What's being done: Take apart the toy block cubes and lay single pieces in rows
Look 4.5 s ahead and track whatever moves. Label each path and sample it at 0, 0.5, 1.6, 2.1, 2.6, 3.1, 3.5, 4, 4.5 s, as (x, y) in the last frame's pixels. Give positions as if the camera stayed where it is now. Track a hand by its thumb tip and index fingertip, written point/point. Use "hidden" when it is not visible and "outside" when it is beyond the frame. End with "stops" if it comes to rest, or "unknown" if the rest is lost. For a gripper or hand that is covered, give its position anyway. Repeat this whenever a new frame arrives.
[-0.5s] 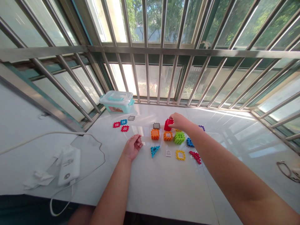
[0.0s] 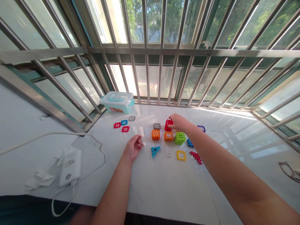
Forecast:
red square tile: (125, 129) (125, 129) (125, 129) (125, 129) (126, 129) (133, 122) (138, 122) (142, 127) (146, 129)
left hand: (139, 136)/(140, 137) (138, 136)/(140, 137) (138, 136)/(140, 137) (133, 134)/(133, 136) (129, 130)/(123, 130) (137, 125)/(133, 125) (139, 128)/(136, 125) (139, 128)/(141, 128) (142, 129)/(144, 130)
right hand: (169, 126)/(169, 120) (169, 126)/(168, 118) (168, 125)/(166, 118) (181, 180)/(183, 184) (182, 177)/(185, 183) (163, 158)/(163, 162) (141, 128)/(137, 125) (141, 129)/(144, 131) (146, 132)/(147, 129)

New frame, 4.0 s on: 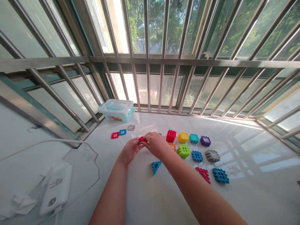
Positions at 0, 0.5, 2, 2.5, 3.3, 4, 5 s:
red square tile: (142, 139) (147, 142) (171, 132) stops
red square tile: (115, 135) (115, 135) (115, 135) (115, 135) (122, 135) (141, 136) (145, 140)
left hand: (139, 140)/(142, 140) (142, 142)/(144, 142) (127, 136)/(128, 137) (123, 141)/(118, 138) (126, 137)/(118, 135) (139, 142)/(136, 135) (138, 139)/(139, 140)
right hand: (142, 142)/(145, 144) (147, 145)/(148, 141) (171, 137)/(169, 127) (173, 136)/(170, 126) (164, 141)/(163, 134) (142, 140)/(143, 139) (145, 144)/(145, 138)

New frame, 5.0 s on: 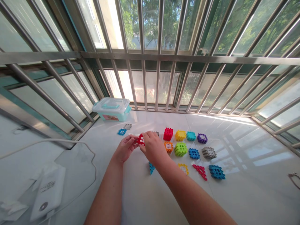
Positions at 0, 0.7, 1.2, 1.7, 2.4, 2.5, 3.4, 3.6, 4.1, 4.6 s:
red square tile: (141, 139) (168, 130) stops
blue square tile: (122, 132) (122, 132) (122, 132) (122, 132) (126, 138) (126, 139) (163, 164) (165, 166) (164, 164) (189, 167)
left hand: (134, 138)/(136, 139) (124, 133)/(126, 136) (123, 134)/(124, 136) unknown
right hand: (141, 143)/(142, 137) (169, 135)/(169, 131) (169, 134)/(168, 130) (169, 135)/(166, 129) (177, 210)/(173, 213) (181, 215)/(177, 218) (160, 159)/(161, 157) (164, 159)/(165, 157) (157, 170)/(160, 154) (190, 174)/(185, 156)

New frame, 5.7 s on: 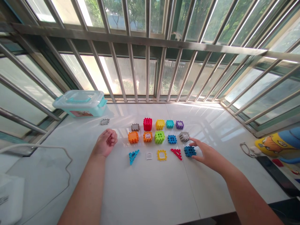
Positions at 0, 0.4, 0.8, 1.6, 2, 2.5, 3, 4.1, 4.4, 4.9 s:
grey square tile: (105, 122) (105, 122) (105, 122) (113, 128) (122, 125) (134, 125) stops
left hand: (112, 132)/(110, 136) (106, 129)/(104, 133) (112, 131)/(107, 124) (116, 130)/(115, 131) (125, 128)/(123, 124) (135, 129)/(135, 125) (135, 130)/(135, 125) (133, 130)/(137, 126) (135, 130)/(136, 127) (134, 131)/(135, 128)
right hand: (193, 155)/(189, 139) (194, 156)/(190, 141) (189, 168)/(184, 162) (179, 187)/(178, 189) stops

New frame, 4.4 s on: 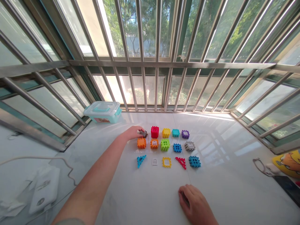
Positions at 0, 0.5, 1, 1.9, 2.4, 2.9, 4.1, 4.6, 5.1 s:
blue triangle tile: (141, 160) (141, 160) (141, 160) (141, 160) (141, 160) (141, 160) (150, 157) (157, 158) (157, 158)
left hand: (143, 137)/(144, 133) (143, 138)/(144, 135) (143, 135)/(142, 132) (144, 136)/(144, 131) (144, 137)/(145, 128) (127, 146)/(127, 143) (149, 167)/(149, 159) (153, 170)/(151, 157) (145, 167)/(148, 164)
right hand: (182, 194)/(180, 196) (181, 194)/(181, 196) (181, 194)/(181, 195) (182, 194)/(181, 196) (182, 193)/(180, 195) (182, 193)/(182, 196) (183, 194)/(182, 196) (182, 190)/(179, 176) (173, 182)/(171, 166)

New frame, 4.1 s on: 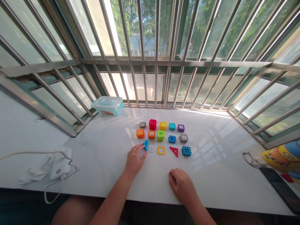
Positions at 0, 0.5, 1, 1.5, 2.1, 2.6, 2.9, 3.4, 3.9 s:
blue square tile: (187, 150) (187, 150) (187, 150) (187, 150) (187, 150) (187, 150) (186, 150) (172, 147) hidden
blue triangle tile: (146, 144) (153, 146) (152, 146) (155, 147) (154, 146) (154, 146) (154, 146) (154, 145) (153, 144)
blue triangle tile: hidden hidden (142, 150) (151, 153) (152, 155) stops
red triangle tile: (175, 151) (175, 151) (170, 151) (170, 147) (170, 146) (166, 148) (165, 148) (164, 145) (161, 145)
red triangle tile: hidden hidden (174, 148) (175, 148) (175, 148) (174, 147) (174, 147) (167, 143) (166, 143)
stack of blue square tiles: (187, 152) (187, 152) (187, 152) (187, 152) (187, 152) (187, 152) (186, 151) (173, 149) (171, 149)
left hand: (145, 153)/(145, 146) (148, 155)/(147, 145) (142, 152)/(144, 150) (150, 159)/(151, 154) (147, 156)/(150, 150) (144, 153)/(145, 150) (147, 155)/(150, 151) (149, 157)/(150, 147) (150, 158)/(151, 149)
right hand: (172, 175)/(171, 177) (171, 172)/(170, 161) (165, 166)/(164, 153) (165, 165)/(168, 151) (164, 165)/(168, 152) (163, 161)/(164, 149) (171, 157)/(179, 147) (166, 160)/(168, 148) (169, 158)/(172, 147)

